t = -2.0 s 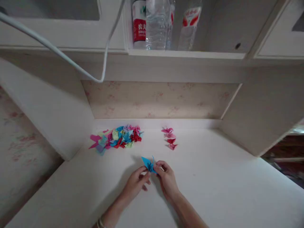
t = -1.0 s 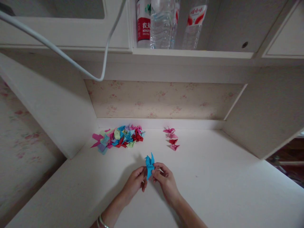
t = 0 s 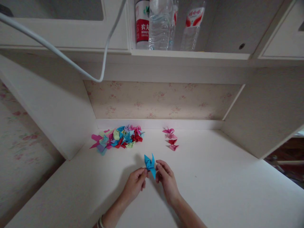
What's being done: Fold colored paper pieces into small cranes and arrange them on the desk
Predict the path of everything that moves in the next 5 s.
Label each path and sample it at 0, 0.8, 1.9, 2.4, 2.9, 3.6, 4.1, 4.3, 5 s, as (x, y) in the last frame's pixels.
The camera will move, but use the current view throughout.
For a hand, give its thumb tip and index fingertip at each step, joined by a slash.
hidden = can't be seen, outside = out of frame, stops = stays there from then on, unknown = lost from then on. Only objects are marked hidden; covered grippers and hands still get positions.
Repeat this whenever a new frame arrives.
blue paper crane: (150, 165) (149, 164) (148, 165) (150, 164) (178, 139) (181, 127) (178, 128) (178, 128) (176, 129)
left hand: (147, 169)/(148, 178) (149, 171)/(151, 179) (142, 164)/(145, 166) (144, 166)/(146, 171) (152, 174)/(152, 180) (152, 170)/(151, 179) stops
right hand: (159, 164)/(156, 163) (153, 170)/(151, 164) (156, 169)/(155, 172) (155, 166)/(154, 175) (181, 141)/(180, 144) (183, 129)/(183, 131) (180, 129)/(180, 131) (180, 129)/(180, 133) (178, 130)/(178, 134)

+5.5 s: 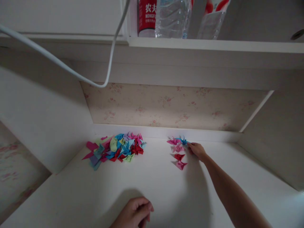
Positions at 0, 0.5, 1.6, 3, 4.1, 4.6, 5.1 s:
light green paper crane: (128, 158) (128, 158) (128, 158) (159, 195) stops
left hand: (153, 204)/(152, 214) (152, 207)/(152, 214) (124, 162)/(125, 160) (151, 198)/(153, 196) (151, 197)/(153, 198) (152, 200)/(154, 196) (152, 201)/(154, 199)
right hand: (187, 143)/(188, 149) (195, 148)/(195, 153) (169, 200)/(166, 208) stops

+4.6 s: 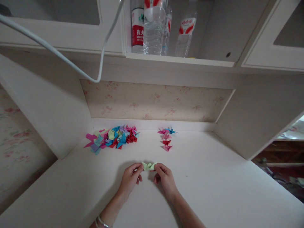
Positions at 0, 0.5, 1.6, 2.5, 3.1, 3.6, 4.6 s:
light green paper crane: (149, 167) (149, 167) (149, 167) (164, 158) (170, 153) stops
left hand: (144, 165)/(145, 166) (144, 166)/(145, 167) (144, 165)/(146, 167) (160, 158)/(160, 159) (168, 152)/(168, 154) (166, 154)/(166, 154) (138, 176)/(129, 178)
right hand: (156, 164)/(153, 170) (156, 164)/(153, 170) (156, 164)/(153, 170) (156, 184)/(154, 189) (156, 180)/(152, 185) (158, 181)/(155, 185) (151, 180)/(149, 186)

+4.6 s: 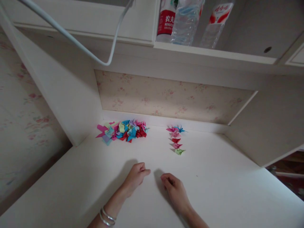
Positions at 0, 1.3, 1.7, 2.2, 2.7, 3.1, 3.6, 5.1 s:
blue paper crane: (132, 133) (156, 155) (167, 164) (165, 165) (163, 163) stops
left hand: (150, 171)/(142, 172) (151, 166)/(149, 169) (166, 168)/(164, 165) (165, 170)/(164, 173) (163, 169)/(163, 175) (162, 168)/(162, 175) (162, 168)/(162, 175) (164, 168)/(162, 173)
right hand: (163, 176)/(161, 181) (161, 153)/(159, 158) (174, 162)/(171, 166) (173, 163)/(169, 166) (171, 165)/(166, 166) (170, 165)/(166, 166) (170, 166)/(166, 167) (170, 165)/(167, 169)

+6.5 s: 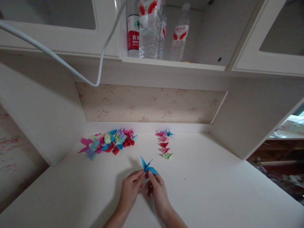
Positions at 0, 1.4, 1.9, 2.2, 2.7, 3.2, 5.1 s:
blue paper crane: (148, 168) hidden (176, 133) stops

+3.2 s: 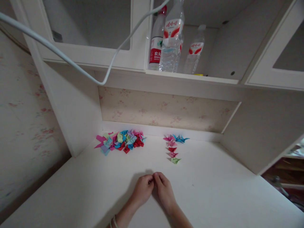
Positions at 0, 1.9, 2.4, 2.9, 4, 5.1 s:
pale blue paper crane: hidden (155, 159) (158, 169) (157, 171) (156, 170) (154, 169)
left hand: (154, 180)/(158, 184) (152, 163)/(151, 163) (155, 174)/(155, 176) (154, 172)/(152, 181) (153, 172)/(154, 179) (150, 169)/(150, 178)
right hand: (155, 173)/(153, 179) (165, 169)/(163, 165) (157, 174)/(157, 166) (159, 176)/(158, 165) (160, 171)/(158, 177) (161, 171)/(158, 176)

